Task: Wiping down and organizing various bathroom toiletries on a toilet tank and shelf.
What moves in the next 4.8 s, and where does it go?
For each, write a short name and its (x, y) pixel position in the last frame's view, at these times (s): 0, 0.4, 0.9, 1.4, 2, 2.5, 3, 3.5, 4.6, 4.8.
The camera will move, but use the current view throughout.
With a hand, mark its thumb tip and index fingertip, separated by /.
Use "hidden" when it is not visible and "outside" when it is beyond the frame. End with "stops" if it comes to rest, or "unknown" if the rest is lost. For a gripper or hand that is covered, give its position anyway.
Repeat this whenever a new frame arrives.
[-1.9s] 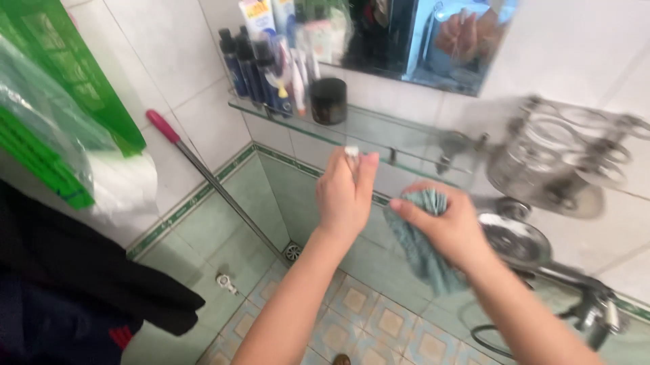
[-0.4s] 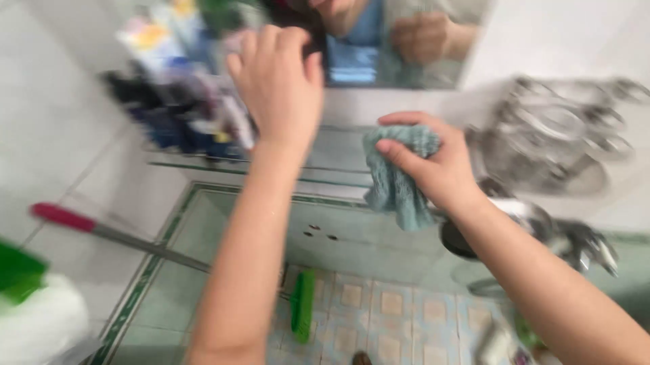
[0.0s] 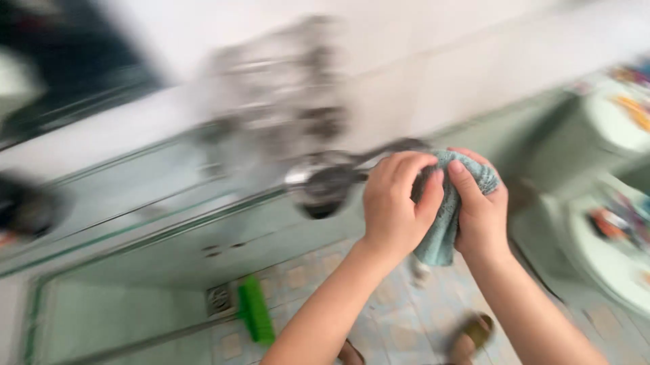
teal cleaning cloth: (447, 208) (634, 274) outside outside outside (521, 296) outside (372, 334) (441, 299) (433, 354)
small frosted jar with silver lid: hidden outside outside hidden hidden (440, 238) (389, 262) (322, 294) (378, 318) (343, 319)
left hand: (437, 175)/(431, 161) (628, 253)/(619, 247) outside/(645, 284) (638, 271)/(626, 274) (598, 224)/(618, 234) (429, 233)/(444, 229) (325, 296)/(342, 286) (337, 293)/(312, 288) (420, 311)/(355, 288) (329, 326)/(320, 290)
right hand: (455, 165)/(454, 152) (643, 260)/(643, 252) outside outside outside (510, 279)/(519, 250) outside/(358, 339) (382, 347)/(353, 293) (408, 297)/(384, 285) (414, 351)/(386, 348)

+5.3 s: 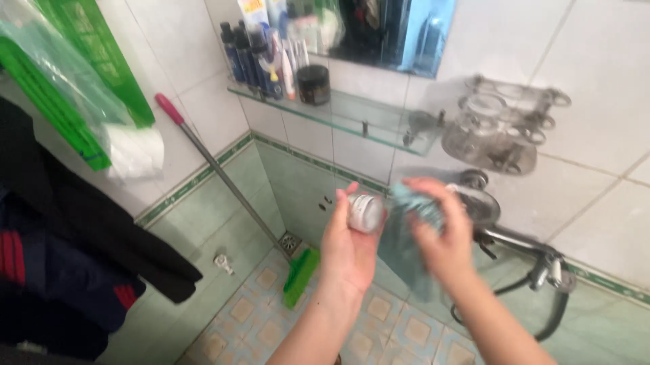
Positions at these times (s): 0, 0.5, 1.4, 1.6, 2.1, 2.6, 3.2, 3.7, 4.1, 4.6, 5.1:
teal cleaning cloth: (411, 235) (352, 180) (346, 167) (357, 176) (499, 330) outside outside outside outside outside outside
small frosted jar with silver lid: (365, 212) (304, 109) (312, 64) stops
left hand: (337, 194)/(355, 184) (319, 114)/(303, 92) (329, 89)/(328, 86) (339, 90)/(339, 85) (497, 205)/(522, 213) outside outside outside outside outside outside
right hand: (407, 224)/(403, 201) (355, 157)/(346, 144) (352, 143)/(345, 129) (363, 153)/(358, 138) (480, 289)/(495, 269) outside outside outside outside outside outside

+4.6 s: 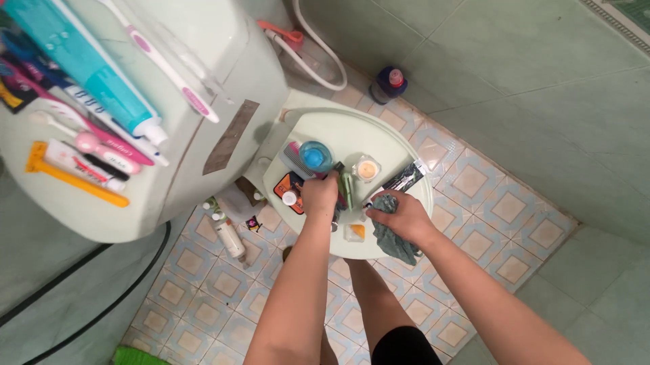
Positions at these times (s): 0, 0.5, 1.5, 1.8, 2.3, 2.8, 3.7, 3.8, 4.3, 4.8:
teal cleaning cloth: (392, 231) (336, 296) outside outside outside outside outside outside outside outside
black rectangular lipstick tube: (337, 170) (299, 273) hidden hidden outside outside outside outside outside outside
left hand: (336, 171)/(329, 186) (314, 269)/(311, 264) outside outside outside outside outside outside outside outside
right hand: (368, 215)/(375, 202) (327, 272)/(330, 245) outside outside unknown

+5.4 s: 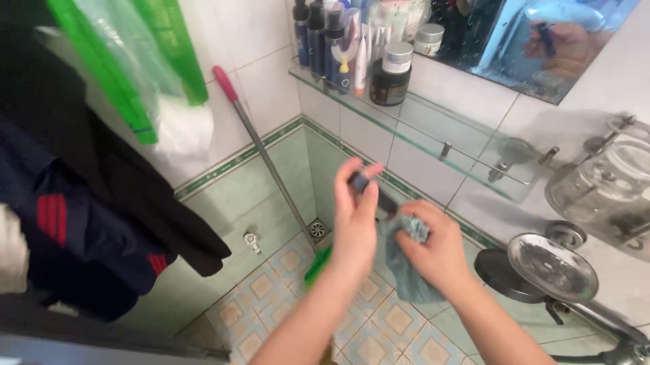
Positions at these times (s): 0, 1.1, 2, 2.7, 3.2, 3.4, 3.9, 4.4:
teal cleaning cloth: (409, 259) (370, 163) outside outside outside outside outside outside
black rectangular lipstick tube: (373, 194) (318, 35) hidden hidden hidden hidden hidden hidden
left hand: (371, 186)/(358, 162) (362, 82)/(344, 58) outside outside outside outside outside outside
right hand: (403, 231)/(399, 213) (373, 147)/(370, 129) outside outside outside outside outside outside

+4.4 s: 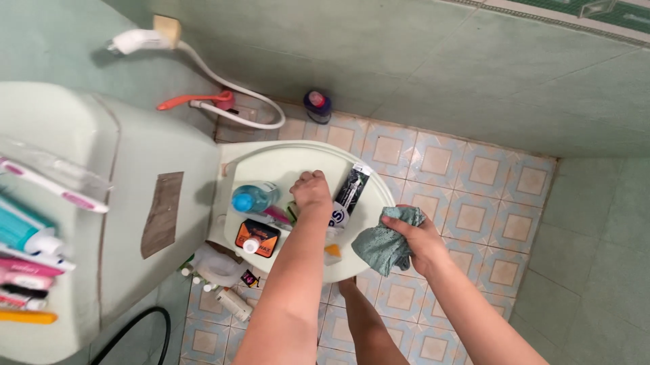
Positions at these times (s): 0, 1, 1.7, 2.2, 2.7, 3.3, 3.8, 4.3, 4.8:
teal cleaning cloth: (386, 241) outside outside hidden hidden hidden hidden hidden hidden
small clear jar with gold lid: (285, 245) outside outside outside outside outside outside outside outside
left hand: (317, 187)/(313, 176) outside outside outside outside outside outside outside unknown
right hand: (387, 219)/(395, 208) outside outside unknown

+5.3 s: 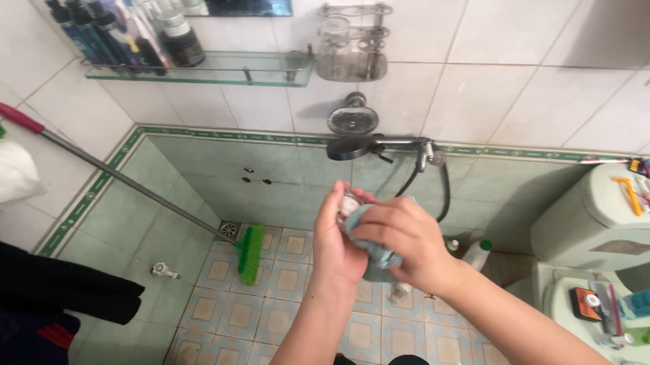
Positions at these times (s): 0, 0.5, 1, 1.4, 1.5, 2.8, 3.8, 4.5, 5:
teal cleaning cloth: (374, 243) (341, 244) (326, 193) (331, 174) (320, 159) (252, 76) (548, 264) outside outside
small clear jar with gold lid: (350, 208) (316, 224) (306, 181) (286, 139) (280, 129) (217, 50) hidden hidden hidden
left hand: (332, 183)/(349, 190) (282, 192)/(310, 195) (288, 150)/(297, 154) (264, 136)/(277, 128) (275, 134)/(265, 119) (190, 57)/(207, 58) (550, 230)/(552, 233) (636, 317)/(621, 297) outside/(619, 285)
right hand: (380, 249)/(362, 227) (331, 218)/(327, 199) (319, 176)/(305, 155) (302, 163)/(293, 125) (296, 145)/(291, 112) (217, 62)/(226, 44) (552, 250)/(582, 238) outside outside

